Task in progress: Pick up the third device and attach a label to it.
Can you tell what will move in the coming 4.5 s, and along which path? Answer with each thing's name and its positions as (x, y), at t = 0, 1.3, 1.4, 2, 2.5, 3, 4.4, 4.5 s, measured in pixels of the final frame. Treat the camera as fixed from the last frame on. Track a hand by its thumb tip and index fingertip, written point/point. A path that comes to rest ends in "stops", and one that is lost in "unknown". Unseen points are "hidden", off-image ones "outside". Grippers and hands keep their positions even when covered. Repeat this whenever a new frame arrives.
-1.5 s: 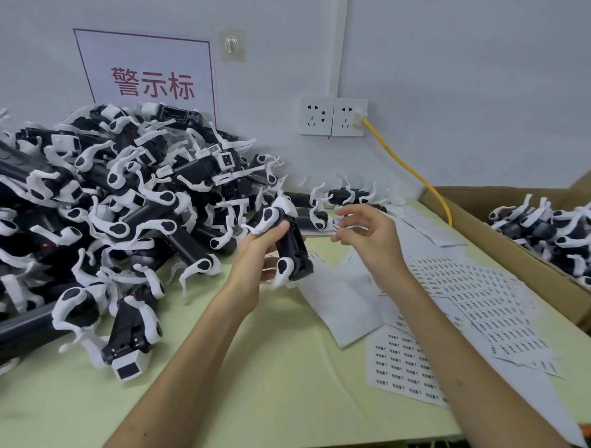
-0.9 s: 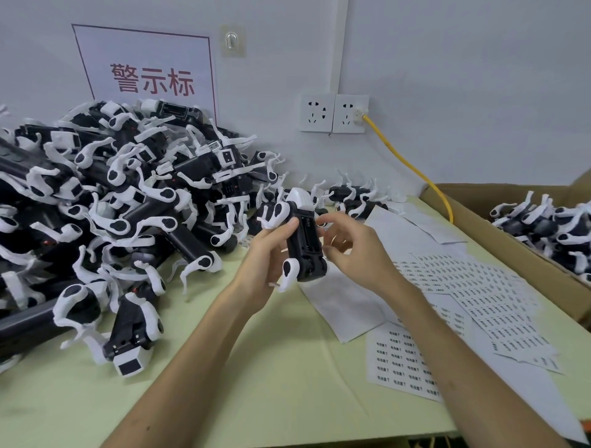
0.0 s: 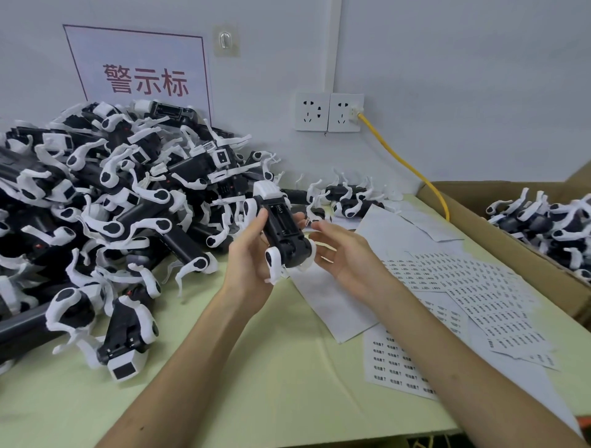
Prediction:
black and white robot dog toy: (283, 229) (278, 224) (266, 219) (261, 214) (262, 212) (261, 213) (252, 218) (249, 217)
small white printed label: hidden (332, 212) (320, 203) (276, 217) (277, 216) (275, 218) (266, 222) (264, 222)
left hand: (267, 209)/(299, 212) (275, 214)/(281, 214) (269, 216)/(274, 214) (267, 216)/(247, 214) (277, 224)/(260, 223) (275, 224)/(252, 224) (262, 223)/(237, 218) (259, 221)/(233, 219)
right hand: (316, 224)/(308, 229) (336, 214)/(332, 213) (329, 216)/(318, 210) (292, 250)/(270, 222) (290, 250)/(269, 223) (288, 255)/(268, 225) (291, 248)/(265, 231) (296, 248)/(269, 231)

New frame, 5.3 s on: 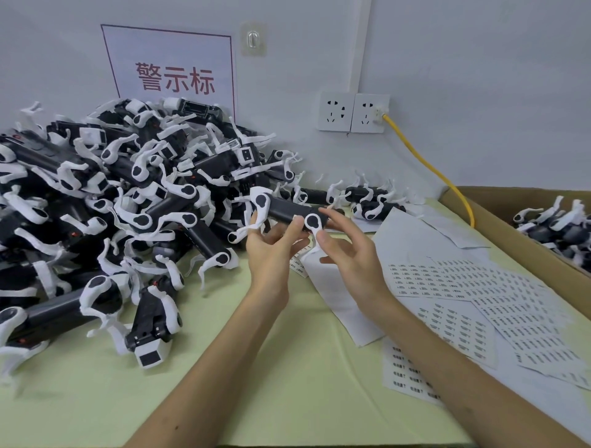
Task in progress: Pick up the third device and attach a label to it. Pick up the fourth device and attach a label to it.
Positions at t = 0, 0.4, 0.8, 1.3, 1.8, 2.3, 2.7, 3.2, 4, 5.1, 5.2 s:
black and white robot dog toy: (289, 212) (288, 210) (289, 211) (304, 219) (564, 179) hidden hidden hidden hidden hidden hidden
black and white robot dog toy: (325, 215) (325, 215) (325, 215) (325, 215) (325, 215) (325, 215) (312, 208) (332, 191) (346, 236) (353, 192) (330, 210)
left hand: (299, 217)/(277, 214) (292, 212)/(278, 210) (295, 212)/(292, 212) (294, 225)/(286, 209) (307, 247)/(317, 227) (324, 270)/(337, 268) (322, 269)/(335, 268) (320, 230)/(318, 224) (346, 240)/(352, 230) (338, 223)/(343, 229) (319, 219)/(336, 229)
right hand: (319, 230)/(320, 207) (315, 233)/(319, 209) (311, 236)/(318, 213) (325, 226)/(319, 227) (507, 211)/(489, 210) (339, 231)/(348, 217) (334, 214)/(336, 218) (364, 190)/(352, 193) (351, 215)/(333, 211) (362, 211)/(355, 211) (330, 238)/(340, 226)

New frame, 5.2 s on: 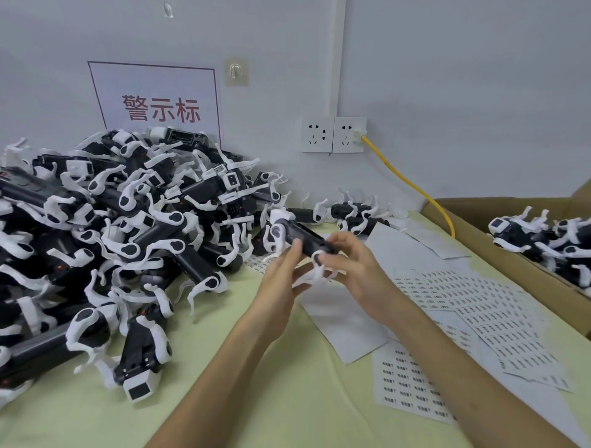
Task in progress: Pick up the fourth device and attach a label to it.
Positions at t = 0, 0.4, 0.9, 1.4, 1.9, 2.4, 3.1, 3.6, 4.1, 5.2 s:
black and white robot dog toy: (304, 240) (306, 244) (325, 261) (297, 243) (262, 245) (264, 238) (264, 237) (268, 237) (288, 243) (298, 251)
partly used white label sheet: (333, 314) (333, 314) (333, 314) (333, 314) (333, 313) (331, 311) (319, 317) (323, 318) (327, 325) (315, 330)
small white printed label: hidden hidden hidden hidden hidden hidden hidden (319, 263) hidden (333, 253)
left hand: (304, 239)/(321, 248) (301, 243)/(320, 245) (326, 259)/(333, 259) (287, 232)/(305, 235) (250, 240)/(271, 241) (249, 236)/(282, 240) (250, 232)/(281, 234) (252, 231)/(286, 230) (273, 234)/(299, 238) (290, 241)/(307, 249)
right hand: (316, 257)/(325, 245) (318, 250)/(315, 238) (327, 238)/(323, 256) (320, 251)/(316, 251) (319, 293)/(324, 273) (321, 278)/(315, 258) (314, 273)/(316, 262) (315, 268)/(315, 260) (322, 263)/(321, 270) (335, 252)/(333, 246)

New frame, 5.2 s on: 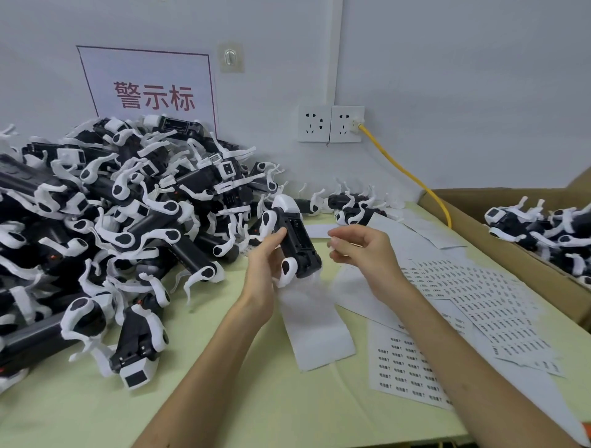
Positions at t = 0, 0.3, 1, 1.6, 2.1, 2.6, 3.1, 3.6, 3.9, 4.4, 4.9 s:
black and white robot dog toy: (295, 240) (293, 241) (298, 236) (316, 253) (303, 239) (308, 241) (286, 227) (270, 220) stops
partly used white label sheet: (311, 319) (298, 311) (279, 305) stops
small white printed label: (330, 242) (329, 238) hidden hidden hidden hidden (342, 216) (285, 227) stops
left hand: (286, 230)/(304, 238) (288, 222)/(296, 230) (287, 225)/(307, 237) (309, 242)/(324, 246) (287, 227)/(318, 228) (294, 231)/(322, 232) (284, 226)/(297, 225) (274, 223)/(265, 232) (282, 227)/(279, 225) (287, 231)/(281, 229) (285, 230)/(278, 230)
right hand: (332, 242)/(330, 236) (327, 241)/(330, 242) (322, 255)/(315, 231) (324, 248)/(324, 219) (325, 238)/(320, 238) (327, 237)/(321, 237) (348, 223)/(342, 221) (306, 256)/(282, 233) (303, 256)/(285, 229) (299, 256)/(282, 231) (298, 257)/(281, 232)

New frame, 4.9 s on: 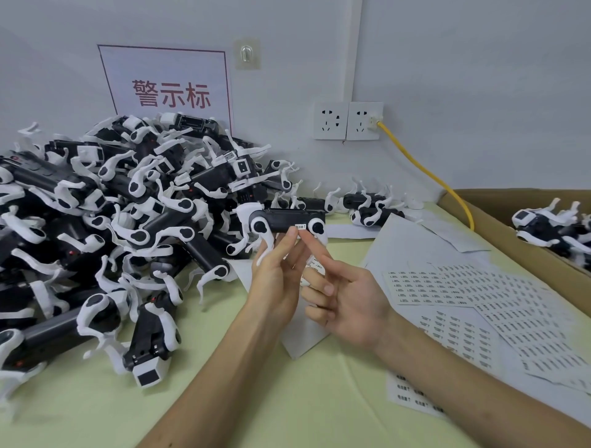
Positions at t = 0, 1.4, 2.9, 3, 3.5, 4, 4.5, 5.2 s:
black and white robot dog toy: (284, 221) (282, 221) (270, 223) (272, 223) (281, 222) (295, 228) (358, 218) hidden
left hand: (300, 230)/(292, 229) (298, 231)/(275, 251) (286, 227)/(283, 234) (288, 228)/(282, 239) (275, 222)/(300, 229) (305, 233)/(308, 245) (310, 251)/(324, 251) (307, 255)/(321, 260)
right hand: (313, 258)/(295, 232) (312, 260)/(293, 233) (339, 240)/(323, 224) (339, 241)/(324, 227) (343, 243)/(327, 235) (317, 243)/(312, 227) (374, 217)/(366, 232) (419, 176)/(400, 177)

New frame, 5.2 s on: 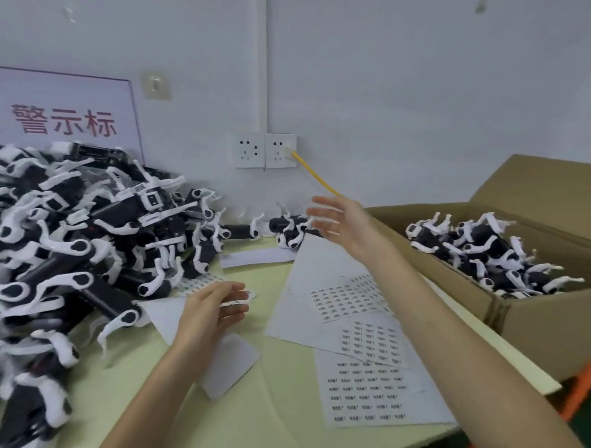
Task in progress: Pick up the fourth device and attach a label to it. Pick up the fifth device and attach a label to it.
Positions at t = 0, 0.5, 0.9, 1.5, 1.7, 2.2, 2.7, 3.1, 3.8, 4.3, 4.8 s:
black and white robot dog toy: (124, 211) (124, 211) (124, 208) (243, 208) (245, 236) (261, 283) (228, 261) (249, 277) (229, 267) (213, 268) (181, 268)
left hand: (229, 286)/(244, 289) (226, 292)/(239, 294) (225, 292)/(240, 293) (217, 278)/(239, 281) (219, 267)/(258, 274) (253, 269)/(286, 274) (229, 262)/(245, 253) (243, 270)/(258, 274) (230, 267)/(239, 259) (205, 260)/(220, 263) (170, 260)/(200, 269)
right hand: (326, 202)/(312, 203) (177, 237)/(188, 178) (161, 206)/(150, 172) (252, 202)/(259, 190) (275, 221)/(264, 228) (272, 246)/(244, 236) (235, 271)/(235, 246) (247, 253)/(256, 269) (242, 267)/(234, 255) (306, 280)/(298, 277) (233, 312)/(239, 304)

